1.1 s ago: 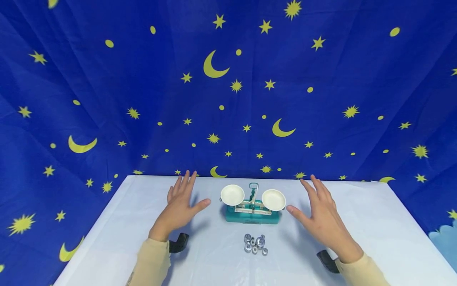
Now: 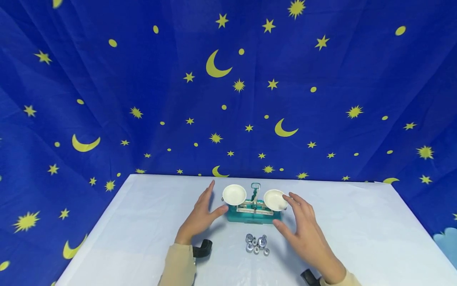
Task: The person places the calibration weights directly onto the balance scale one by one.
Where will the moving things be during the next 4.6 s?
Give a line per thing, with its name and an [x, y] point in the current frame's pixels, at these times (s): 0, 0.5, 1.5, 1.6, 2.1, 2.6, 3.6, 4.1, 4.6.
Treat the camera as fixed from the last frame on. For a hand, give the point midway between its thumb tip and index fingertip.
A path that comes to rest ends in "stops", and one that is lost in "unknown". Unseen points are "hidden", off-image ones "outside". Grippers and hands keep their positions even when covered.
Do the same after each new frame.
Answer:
left hand: [218, 194] [224, 198] [229, 203] [230, 203] [230, 205] [231, 207] unknown
right hand: [277, 208] [270, 215] [260, 230] [259, 231] [257, 236] [257, 240] [260, 243] stops

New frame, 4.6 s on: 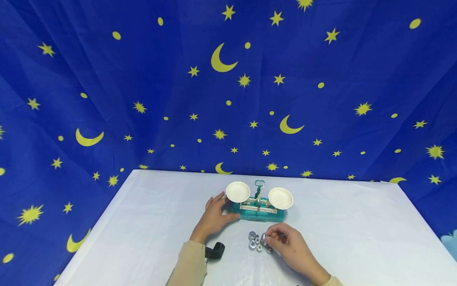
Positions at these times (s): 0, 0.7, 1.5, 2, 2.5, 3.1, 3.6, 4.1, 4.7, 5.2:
large silver calibration weight: [265, 238] [266, 235] [268, 226] [270, 218] [273, 210] [276, 200] [278, 195] stops
right hand: [264, 238] [266, 235] [268, 224] [270, 217] [273, 208] [277, 199] [278, 193] stops

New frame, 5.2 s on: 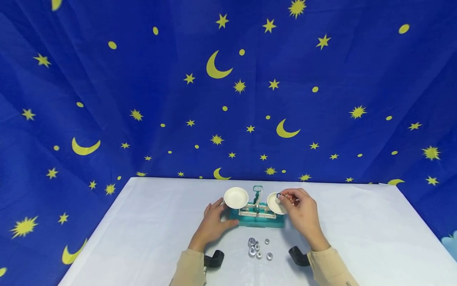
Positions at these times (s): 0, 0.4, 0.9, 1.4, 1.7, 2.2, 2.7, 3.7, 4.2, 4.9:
right hand: [279, 197] [279, 196] [278, 196] [271, 200] [267, 206] [261, 216] [258, 228] [263, 237] [263, 240] [264, 242]

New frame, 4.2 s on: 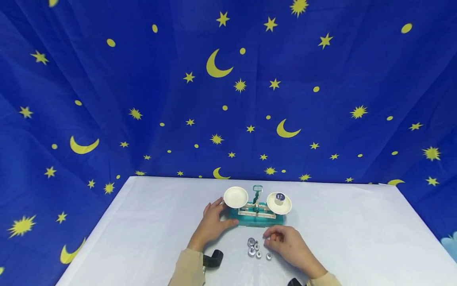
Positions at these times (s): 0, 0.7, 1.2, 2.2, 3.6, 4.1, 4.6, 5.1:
small silver calibration weight: [266, 241] [266, 241] [266, 240] [268, 234] [276, 218] [279, 212] [282, 207] [283, 205]
right hand: [263, 241] [263, 242] [263, 241] [267, 235] [274, 219] [278, 213] [281, 209] [282, 206]

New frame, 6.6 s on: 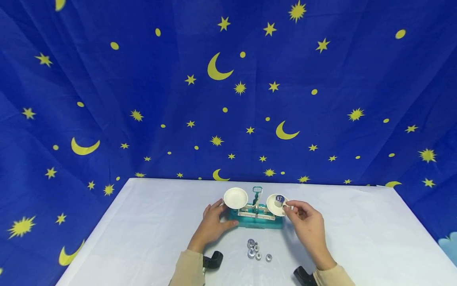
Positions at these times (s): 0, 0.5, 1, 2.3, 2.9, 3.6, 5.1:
right hand: [284, 206] [283, 210] [277, 217] [267, 250] [266, 255] stops

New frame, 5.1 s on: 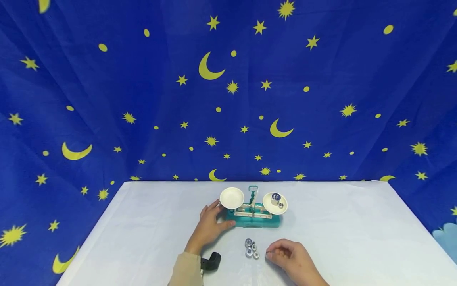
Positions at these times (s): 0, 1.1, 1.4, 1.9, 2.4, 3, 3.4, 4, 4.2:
small silver calibration weight: [268, 254] [272, 245] [273, 242] [272, 234] [276, 226] [275, 218] [274, 213] [274, 209] [276, 209]
right hand: [265, 254] [270, 245] [271, 242] [270, 235] [274, 225] [273, 219] [272, 215] [272, 211] [274, 211]

